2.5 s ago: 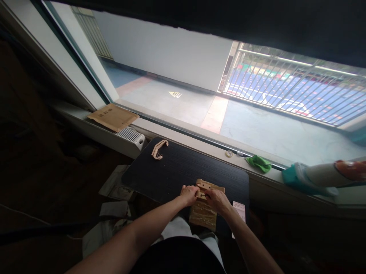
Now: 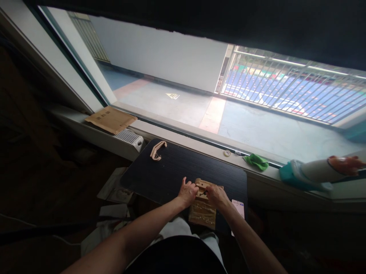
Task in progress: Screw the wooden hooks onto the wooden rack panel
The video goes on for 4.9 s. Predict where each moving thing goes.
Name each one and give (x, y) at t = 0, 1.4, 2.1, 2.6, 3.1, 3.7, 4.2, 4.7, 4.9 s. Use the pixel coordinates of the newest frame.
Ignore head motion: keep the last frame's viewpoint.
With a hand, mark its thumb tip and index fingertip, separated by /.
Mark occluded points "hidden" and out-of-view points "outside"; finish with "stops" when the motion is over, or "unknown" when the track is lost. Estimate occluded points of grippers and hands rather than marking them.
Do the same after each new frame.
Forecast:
right hand: (208, 191)/(207, 195) (209, 193)/(206, 195) (213, 200)/(210, 201) (218, 204)/(216, 207) (220, 206)/(217, 207) (211, 200)/(209, 200) (212, 197)/(210, 198) (210, 197)/(208, 199) (208, 197)/(204, 197)

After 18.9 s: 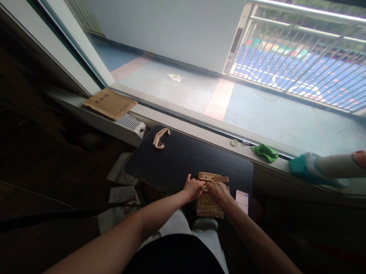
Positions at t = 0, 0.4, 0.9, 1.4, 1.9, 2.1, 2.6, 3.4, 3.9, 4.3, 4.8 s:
right hand: (210, 187)/(208, 189) (212, 187)/(209, 188) (212, 187)/(209, 189) (212, 188)/(211, 188) (212, 189)/(211, 192) (212, 190)/(211, 191) (210, 190)/(209, 191) (213, 189)/(212, 191) (213, 190)/(214, 191) (217, 199)/(214, 194) (212, 197)/(210, 192)

